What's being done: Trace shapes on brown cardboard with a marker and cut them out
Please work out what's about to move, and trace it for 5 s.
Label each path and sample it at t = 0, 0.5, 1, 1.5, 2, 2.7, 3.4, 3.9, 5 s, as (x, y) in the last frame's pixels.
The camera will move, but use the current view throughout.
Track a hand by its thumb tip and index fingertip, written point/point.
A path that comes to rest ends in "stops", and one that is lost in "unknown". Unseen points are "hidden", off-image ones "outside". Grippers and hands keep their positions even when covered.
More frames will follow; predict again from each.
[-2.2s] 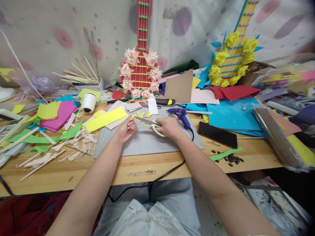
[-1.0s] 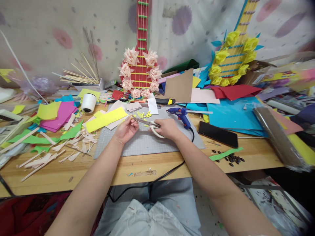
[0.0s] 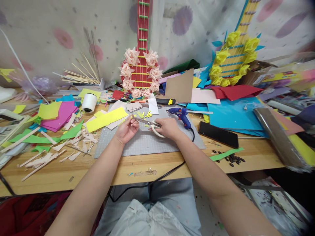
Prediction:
white-handled scissors: (151, 124) (151, 124) (150, 123) (151, 122) (151, 122) (153, 120) (152, 128) (150, 131) (150, 131)
left hand: (132, 116)/(132, 117) (131, 117)/(131, 116) (131, 116)/(131, 119) (132, 116)/(131, 120) (133, 116)/(132, 121) (133, 115)/(132, 120) (130, 116)/(132, 118) (137, 120)/(138, 121) (143, 122)/(141, 121)
right hand: (150, 128)/(157, 126) (151, 127)/(157, 127) (151, 127)/(157, 125) (153, 126)/(158, 123) (155, 125)/(157, 123) (155, 123)/(159, 123) (158, 132)/(157, 128) (147, 118)/(148, 114) (147, 120)/(147, 118)

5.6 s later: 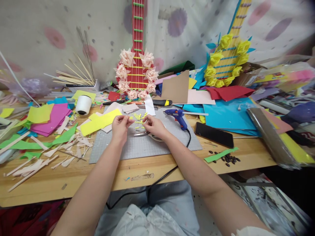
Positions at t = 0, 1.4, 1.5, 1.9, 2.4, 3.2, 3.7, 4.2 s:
long yellow paper sheet: (101, 122) (101, 122) (101, 122) (101, 122) (101, 122) (101, 122) (101, 122) (89, 120)
pale pink paper sheet: (108, 127) hidden hidden hidden hidden hidden hidden (110, 108)
left hand: (128, 115)/(125, 117) (138, 114)/(135, 116) (138, 114)/(133, 116) (136, 116)/(134, 118) (130, 117)/(130, 114) (125, 118)/(127, 118) (126, 119)/(127, 120) (111, 116)/(113, 117)
right hand: (144, 125)/(143, 123) (151, 122)/(148, 118) (151, 121)/(148, 117) (146, 121)/(140, 114) (152, 119)/(147, 114) (150, 119)/(145, 118) stops

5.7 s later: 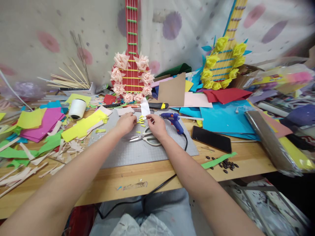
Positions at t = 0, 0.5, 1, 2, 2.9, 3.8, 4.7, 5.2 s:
bunch of thin yellow strips: (141, 120) (141, 119) (134, 112) (136, 116) (139, 121) stops
left hand: (135, 123)/(136, 123) (133, 121)/(134, 121) (133, 119)/(131, 121) (139, 119)/(138, 119) (142, 126)/(143, 125) (141, 124)/(143, 126) (142, 125)/(140, 127) (143, 123)/(143, 126)
right hand: (149, 120)/(145, 117) (150, 120)/(146, 118) (153, 115)/(149, 113) (142, 120)/(139, 119) (142, 118)/(139, 109) (144, 113)/(138, 110) (143, 113)/(134, 111) (143, 113)/(138, 110)

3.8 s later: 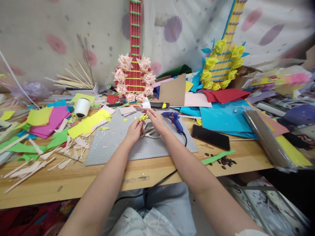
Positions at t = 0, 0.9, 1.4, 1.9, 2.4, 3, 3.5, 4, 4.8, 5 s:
bunch of thin yellow strips: (144, 117) (143, 118) (143, 117) (143, 118) (148, 117) (153, 115) (150, 116) (152, 115) (153, 115) (154, 114)
left hand: (143, 122)/(145, 124) (145, 123)/(143, 124) (146, 121)/(145, 123) (145, 121)/(143, 125) (146, 123)/(144, 127) (143, 119)/(142, 121) (146, 122)/(145, 123) (145, 120)/(143, 122) (142, 120)/(139, 122) (136, 118)/(133, 121)
right hand: (146, 111)/(141, 109) (145, 111)/(137, 109) (146, 112)/(140, 108) (142, 115)/(141, 107) (139, 117)/(142, 120) (145, 113)/(151, 116) (144, 115)/(148, 118) (145, 114)/(149, 116) (147, 113)/(151, 116) (148, 112)/(152, 115)

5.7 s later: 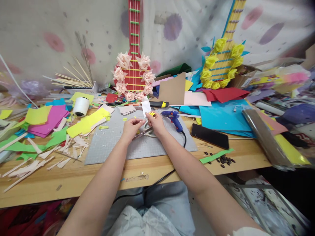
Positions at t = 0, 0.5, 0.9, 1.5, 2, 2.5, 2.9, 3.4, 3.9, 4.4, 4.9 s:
left hand: (146, 122)/(144, 122) (130, 117)/(129, 118) unknown

